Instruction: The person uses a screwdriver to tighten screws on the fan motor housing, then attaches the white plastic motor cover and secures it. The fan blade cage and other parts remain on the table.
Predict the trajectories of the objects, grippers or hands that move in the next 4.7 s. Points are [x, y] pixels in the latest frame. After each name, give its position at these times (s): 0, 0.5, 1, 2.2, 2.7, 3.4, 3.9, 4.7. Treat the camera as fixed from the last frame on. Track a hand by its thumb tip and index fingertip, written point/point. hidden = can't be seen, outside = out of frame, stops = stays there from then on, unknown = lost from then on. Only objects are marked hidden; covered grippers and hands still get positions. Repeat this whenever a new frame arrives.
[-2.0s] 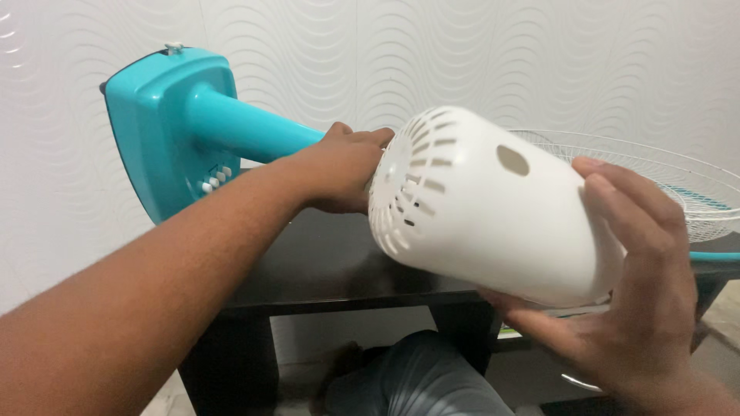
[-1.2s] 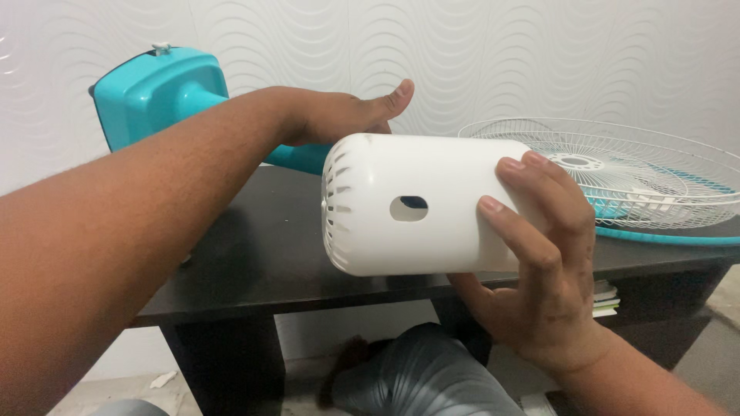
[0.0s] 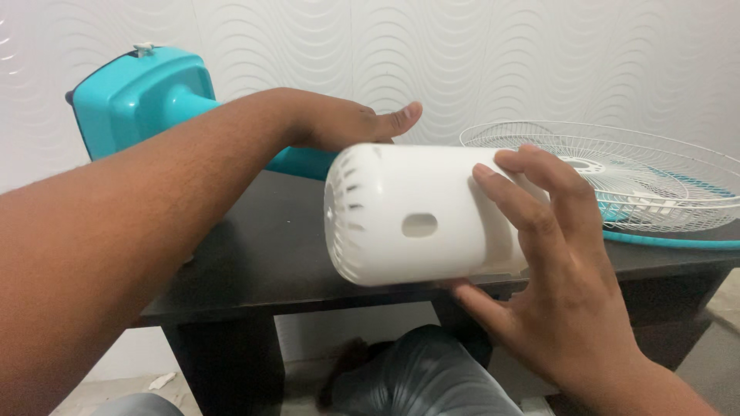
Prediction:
white plastic motor cover: [428, 214] [586, 179] [471, 155] [456, 184] [418, 202] [424, 171] [446, 138] [419, 161]
teal fan stand with motor: [191, 109] [187, 99] [186, 100] [190, 107] [194, 111] [221, 116] [178, 99] [209, 182]
left hand: [416, 132]/[394, 157] [334, 189]/[402, 157] [340, 193]/[371, 164] [402, 145]/[397, 147] [408, 160]/[394, 155] [331, 197]/[332, 141] [291, 183]/[303, 141] [283, 218]/[296, 179]
right hand: [450, 290]/[485, 172] [495, 274]/[588, 189] [439, 255]/[515, 132] [445, 242]/[470, 150] [426, 264]/[445, 125] [427, 242]/[453, 134] [454, 213]/[468, 118] [436, 208]/[464, 155]

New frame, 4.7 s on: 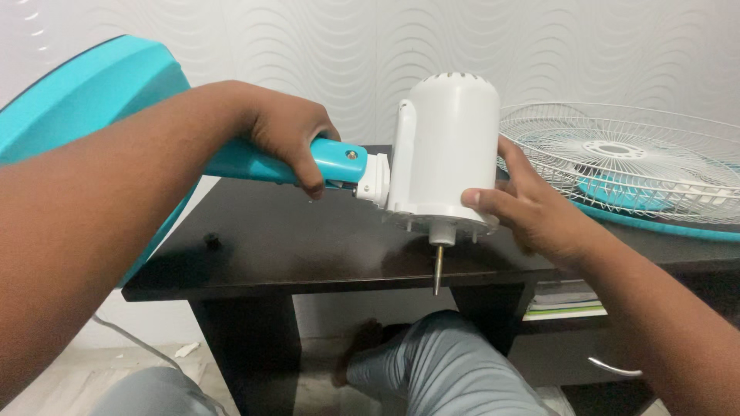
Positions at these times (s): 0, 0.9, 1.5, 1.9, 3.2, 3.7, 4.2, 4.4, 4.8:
white plastic motor cover: [446, 144] [431, 140] [426, 142] [433, 143] [431, 214] [430, 214] [434, 206] [437, 203] [423, 218]
teal fan stand with motor: [237, 162] [194, 111] [249, 147] [246, 155] [198, 146] [191, 151] [269, 195] [267, 192] [193, 176]
left hand: [308, 199]/[320, 162] [319, 191]/[343, 161] [375, 200]/[382, 155] [388, 194]/[386, 147] [358, 204]/[371, 187] [369, 217]/[374, 202] [381, 213]/[366, 195] [391, 200]/[373, 156] [482, 170]/[429, 98]
right hand: [464, 193]/[494, 140] [457, 189]/[466, 164] [451, 182]/[459, 189] [458, 182]/[460, 194] [409, 230]/[469, 146] [404, 226]/[480, 136] [419, 194]/[494, 126] [416, 191]/[504, 113] [412, 186]/[499, 112]

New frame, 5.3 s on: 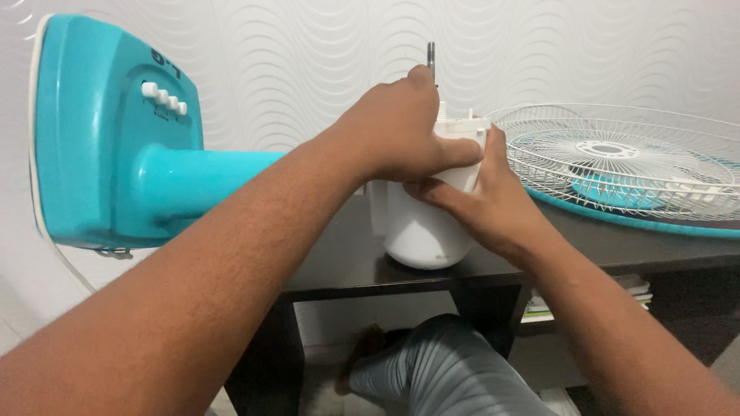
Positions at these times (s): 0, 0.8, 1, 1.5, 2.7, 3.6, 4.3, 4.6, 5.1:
white plastic motor cover: [423, 220] [422, 201] [422, 203] [421, 206] [424, 200] [426, 203] [426, 210] [429, 212] [434, 198]
teal fan stand with motor: [208, 177] [177, 168] [179, 169] [179, 176] [259, 198] [179, 166] [261, 201] [175, 172] [165, 171]
left hand: [465, 158]/[411, 99] [456, 76]/[433, 106] [440, 77]/[428, 102] [441, 79]/[420, 96] [393, 165]/[392, 115] [396, 151]/[400, 125] [394, 165]/[392, 109] [399, 166]/[391, 116] [403, 165]/[384, 113]
right hand: [424, 185]/[472, 130] [428, 156]/[474, 128] [422, 161]/[463, 131] [416, 165]/[459, 138] [420, 158]/[486, 95] [409, 151]/[479, 102] [415, 163]/[490, 102] [416, 169]/[490, 106] [406, 126]/[452, 87]

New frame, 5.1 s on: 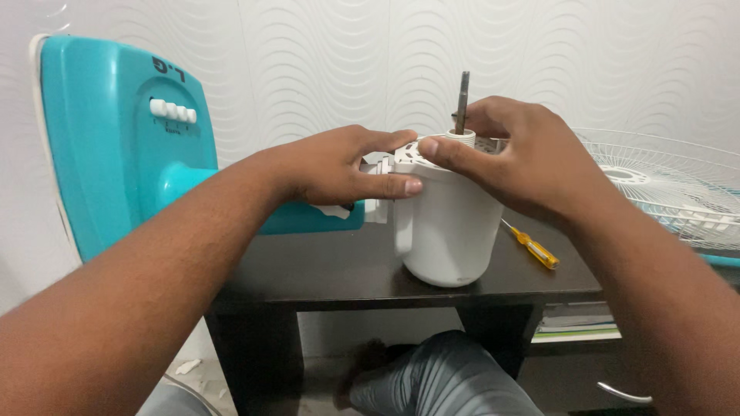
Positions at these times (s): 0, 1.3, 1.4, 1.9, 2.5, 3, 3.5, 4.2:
white plastic motor cover: [449, 225] [442, 242] [441, 245] [442, 244] [440, 252] [442, 253] [440, 236] [435, 244]
teal fan stand with motor: [191, 181] [281, 225] [281, 225] [181, 193] [170, 192] [169, 194] [194, 193] [214, 204]
left hand: [421, 192]/[403, 138] [399, 141]/[395, 164] [401, 142]/[396, 165] [401, 147]/[404, 164] [405, 151]/[397, 170] [408, 161]/[398, 173] [408, 151]/[407, 149] [508, 154]/[468, 148]
right hand: [427, 154]/[471, 118] [408, 204]/[441, 143] [407, 207]/[444, 145] [402, 213]/[443, 147] [405, 218]/[440, 148] [403, 220]/[440, 150] [436, 212]/[486, 147] [461, 193]/[498, 139]

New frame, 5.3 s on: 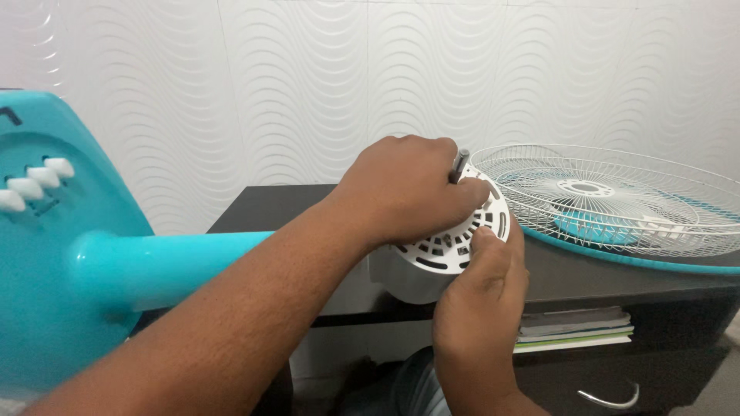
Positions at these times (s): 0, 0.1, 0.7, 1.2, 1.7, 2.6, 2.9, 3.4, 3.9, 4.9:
white plastic motor cover: [410, 282] [410, 285] [413, 288] [417, 285] [419, 266] [413, 245] [409, 252] [416, 255] [417, 267] [430, 257]
teal fan stand with motor: [173, 266] [162, 275] [165, 263] [178, 231] [175, 223] [299, 304] [292, 329] [311, 379] [329, 386] [321, 386]
left hand: [477, 189]/[436, 194] [478, 194]/[433, 201] [461, 192]/[428, 197] [457, 197]/[446, 184] [443, 177]/[442, 178] [426, 156]/[418, 168] [409, 149]/[397, 182] [372, 159]/[375, 190] [397, 173]/[384, 195] [399, 168]/[386, 191]
right hand: [485, 230]/[462, 194] [487, 239]/[465, 199] [493, 194]/[453, 199] [464, 192]/[445, 209] [478, 183]/[452, 196] [456, 177]/[448, 204] [454, 175]/[432, 197] [427, 186]/[418, 192] [452, 193]/[432, 196] [442, 196]/[438, 192]

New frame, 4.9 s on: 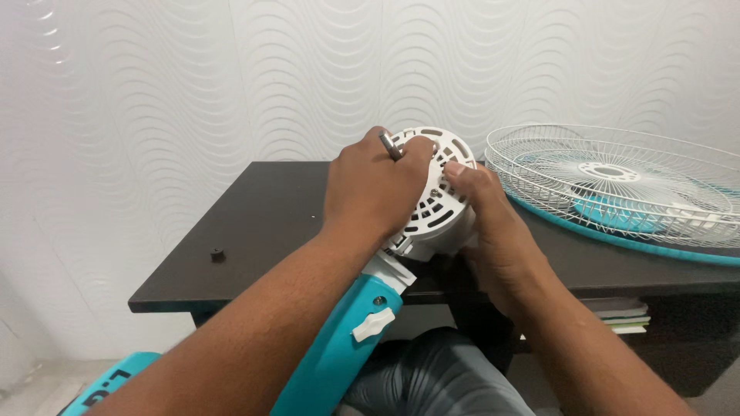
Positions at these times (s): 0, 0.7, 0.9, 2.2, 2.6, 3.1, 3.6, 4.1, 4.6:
white plastic motor cover: [442, 238] [443, 202] [455, 191] [442, 176] [449, 171] [398, 142] [371, 160] [383, 178] [389, 192]
teal fan stand with motor: [330, 358] [327, 360] [320, 362] [313, 365] [309, 369] [300, 357] [319, 324] [332, 327] [335, 330]
left hand: [415, 145]/[400, 169] [375, 126]/[399, 156] [370, 98]/[368, 113] [386, 153]/[337, 93] [358, 138]/[320, 97] outside/[218, 30] [292, 18]/[326, 78] [302, 95]/[348, 129] [329, 119]/[348, 148]
right hand: [458, 175]/[453, 173] [502, 198]/[478, 190] [518, 189]/[488, 173] [523, 143]/[479, 146] [537, 147]/[479, 148] [501, 113]/[442, 117] [432, 129]/[447, 120] [393, 221]/[434, 122] [393, 221]/[438, 141]

